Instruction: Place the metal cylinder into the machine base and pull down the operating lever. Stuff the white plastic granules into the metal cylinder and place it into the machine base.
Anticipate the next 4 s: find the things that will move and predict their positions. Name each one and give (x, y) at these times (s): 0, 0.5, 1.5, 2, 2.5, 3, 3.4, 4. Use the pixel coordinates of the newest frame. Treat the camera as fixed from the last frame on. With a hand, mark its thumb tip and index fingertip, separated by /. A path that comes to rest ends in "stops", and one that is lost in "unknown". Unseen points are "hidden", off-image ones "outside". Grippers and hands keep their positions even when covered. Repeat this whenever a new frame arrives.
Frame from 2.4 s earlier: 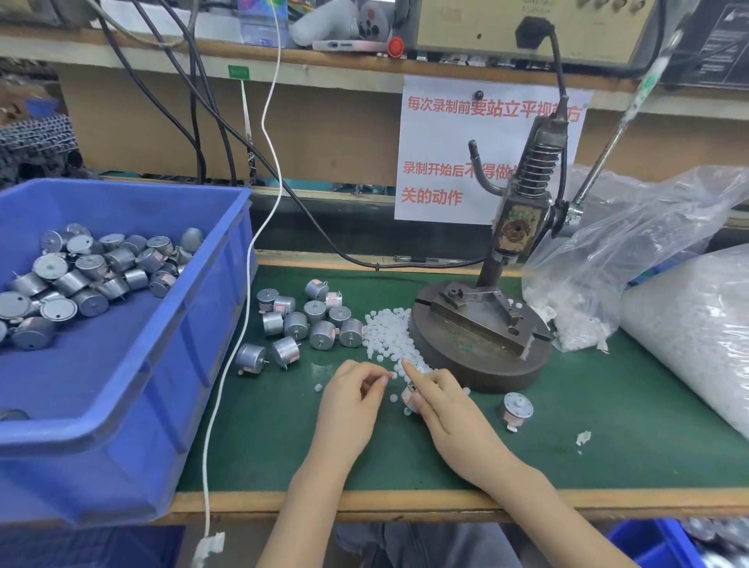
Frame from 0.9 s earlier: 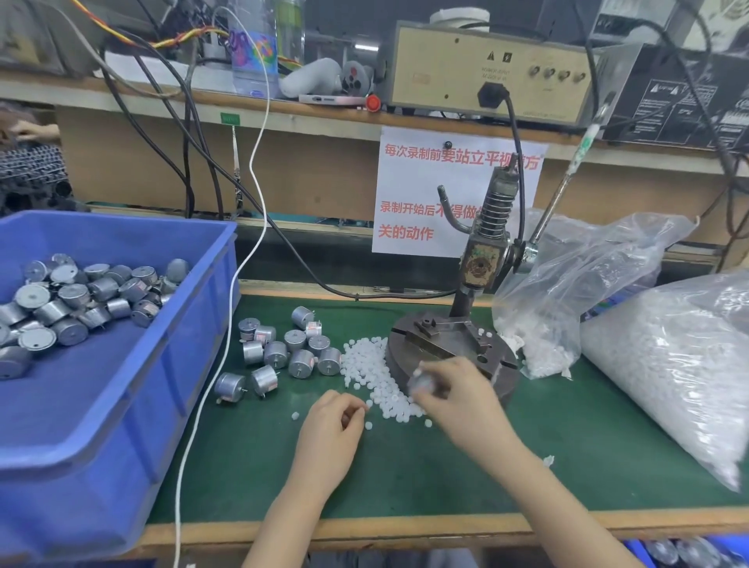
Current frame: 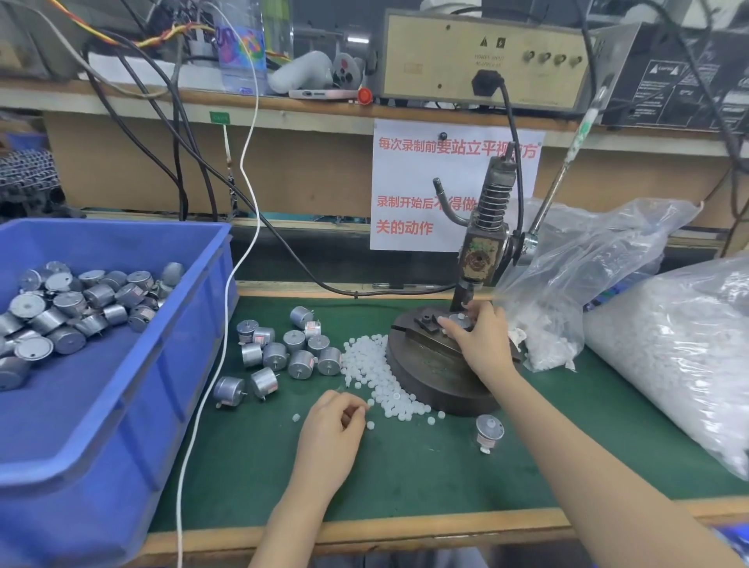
small metal cylinder: (460, 323) (458, 326) (459, 326) (465, 413) (499, 417) stops
small metal cylinder: (329, 361) (329, 361) (329, 361) (329, 361) (329, 361) (329, 361) (328, 366) (396, 395)
left hand: (358, 403)/(368, 407) (358, 401)/(369, 404) (374, 416)/(381, 416) (382, 419)/(384, 425) (386, 419)/(386, 426) (377, 413)/(375, 418) (378, 416)/(376, 416) (374, 408)/(375, 417)
right hand: (440, 316)/(465, 306) (535, 205)/(536, 193) (447, 327)/(455, 311) (447, 422)/(451, 403) (474, 426)/(475, 398) (333, 346)/(338, 329) (318, 361)/(334, 354) (382, 389)/(385, 369)

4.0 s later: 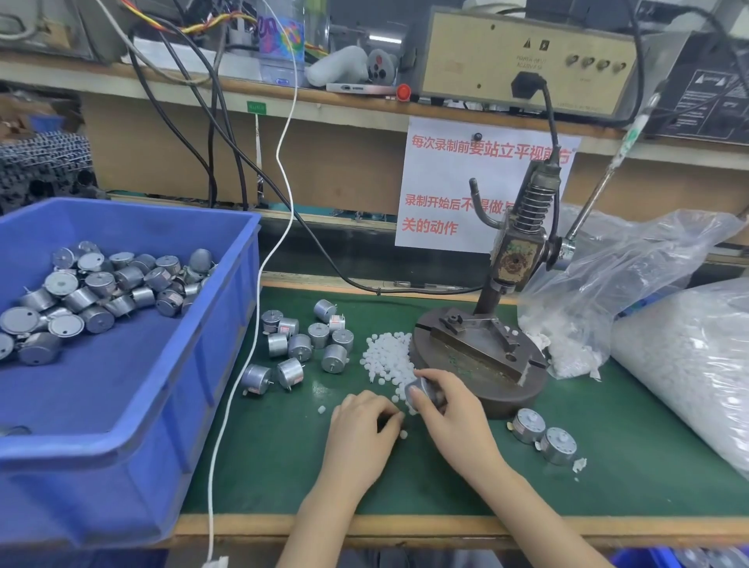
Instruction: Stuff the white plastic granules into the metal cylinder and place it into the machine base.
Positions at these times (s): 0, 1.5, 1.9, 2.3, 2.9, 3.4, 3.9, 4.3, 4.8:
press operating lever: (613, 166) (613, 166) (613, 166) (613, 166) (613, 166) (613, 166) (613, 166) (614, 163) (642, 207)
small metal cylinder: (423, 394) hidden (425, 406) (420, 408) (433, 406) (492, 333) stops
left hand: (400, 405)/(400, 414) (382, 402)/(388, 412) (423, 424)/(419, 393) (425, 415)/(417, 388) (430, 417)/(426, 392) (416, 418)/(407, 380) (416, 420)/(410, 385) (415, 417)/(427, 388) (425, 424)/(424, 403)
right hand: (409, 387)/(412, 367) (387, 419)/(386, 377) (422, 397)/(415, 377) (437, 410)/(429, 363) (424, 422)/(431, 394) (480, 334)/(498, 326) (492, 315)/(524, 283) (566, 229)/(599, 205) (565, 231)/(588, 236)

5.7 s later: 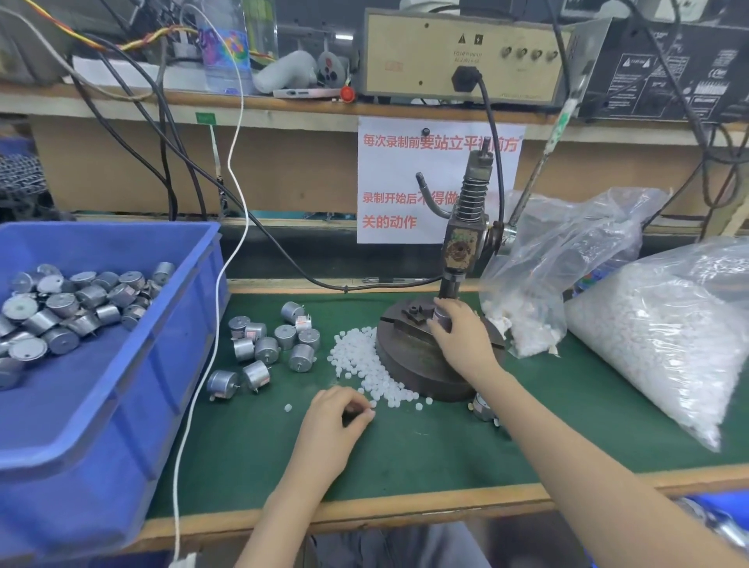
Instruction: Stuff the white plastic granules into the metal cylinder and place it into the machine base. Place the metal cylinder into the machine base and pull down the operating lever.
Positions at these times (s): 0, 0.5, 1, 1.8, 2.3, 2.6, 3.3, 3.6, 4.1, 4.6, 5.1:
small metal cylinder: (441, 316) (443, 386) (449, 395) (459, 408) stops
small metal cylinder: (301, 357) (301, 357) (301, 357) (296, 365) (386, 393) (373, 409) (381, 399) (385, 395) (391, 388) (373, 393) (372, 396)
left hand: (371, 408)/(371, 408) (373, 407)/(374, 408) (376, 402)/(376, 400) (362, 407)/(361, 403) (357, 392)/(365, 395) (357, 394)/(365, 401) (355, 391)/(362, 400) (348, 393)/(354, 408) (381, 405)/(378, 378) (380, 403)/(372, 397) (376, 401)/(379, 393)
right hand: (434, 316)/(435, 296) (431, 388)/(428, 368) (411, 412)/(402, 390) (289, 370)/(292, 351) (372, 390)/(371, 371) (373, 396)/(362, 368) (358, 406)/(351, 369) (351, 412)/(343, 373) (394, 376)/(386, 371) (376, 392)/(373, 372) (369, 411)/(371, 384)

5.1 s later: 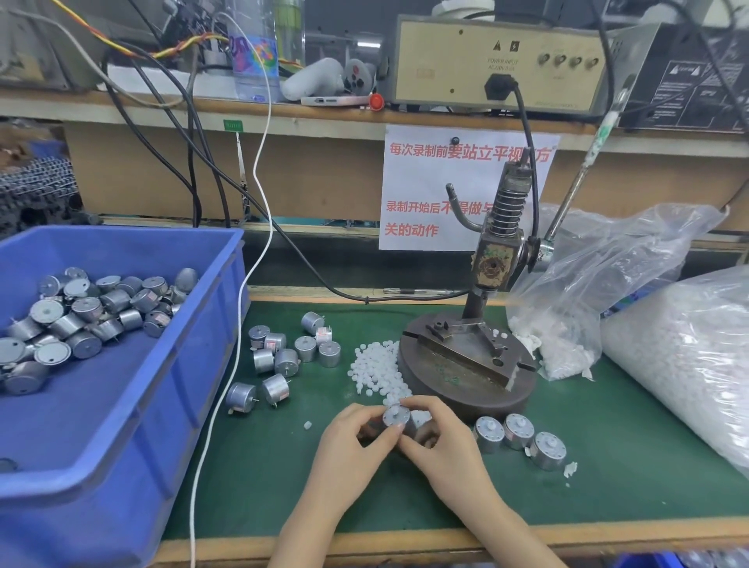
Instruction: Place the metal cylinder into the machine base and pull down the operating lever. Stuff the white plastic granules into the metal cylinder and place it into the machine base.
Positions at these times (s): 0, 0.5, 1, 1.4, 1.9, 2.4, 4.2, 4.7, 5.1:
press operating lever: (589, 160) (589, 160) (589, 160) (592, 156) (618, 215) (583, 166) stops
small metal cylinder: (397, 419) (475, 336) (467, 334) (471, 333) (471, 333) (471, 335) (465, 447) stops
small metal cylinder: (275, 389) (275, 389) (275, 389) (275, 389) (275, 389) (275, 389) hidden (329, 363) (401, 406)
left hand: (399, 423)/(403, 415) (393, 422)/(399, 431) (391, 423)/(400, 431) (393, 421)/(398, 431) (392, 422)/(400, 431) (383, 417)/(394, 427) unknown
right hand: (392, 433)/(396, 405) (466, 337)/(480, 327) (467, 314)/(506, 300) (534, 198)/(544, 200) (553, 218)/(559, 235) (479, 352)/(486, 326) (288, 392)/(270, 369) (318, 368)/(329, 357) (388, 404)/(391, 379)

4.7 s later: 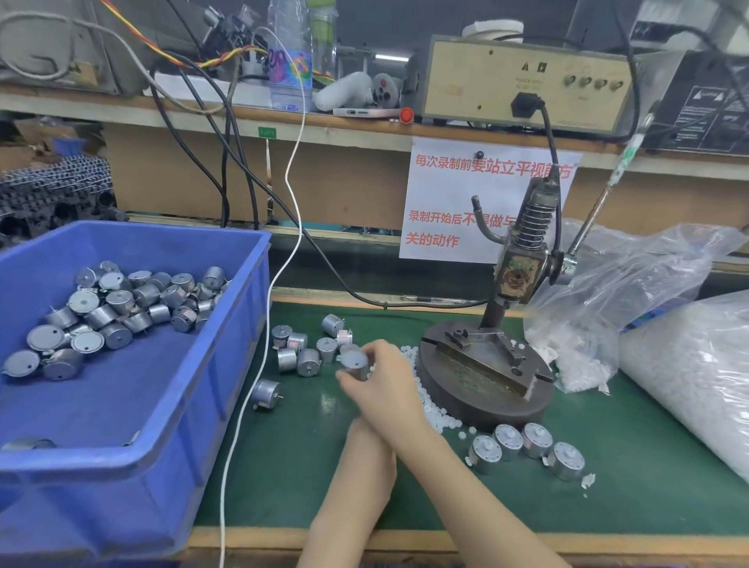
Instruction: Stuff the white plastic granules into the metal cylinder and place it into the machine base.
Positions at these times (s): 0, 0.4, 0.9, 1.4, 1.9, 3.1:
small metal cylinder: (355, 364) (423, 409) (401, 425) (392, 429) (424, 452) (493, 341)
right hand: (343, 369)/(354, 358) (410, 407)/(413, 383) (394, 421)/(394, 382) (384, 427)/(381, 385) (407, 442)/(412, 418) (568, 245)/(588, 215)

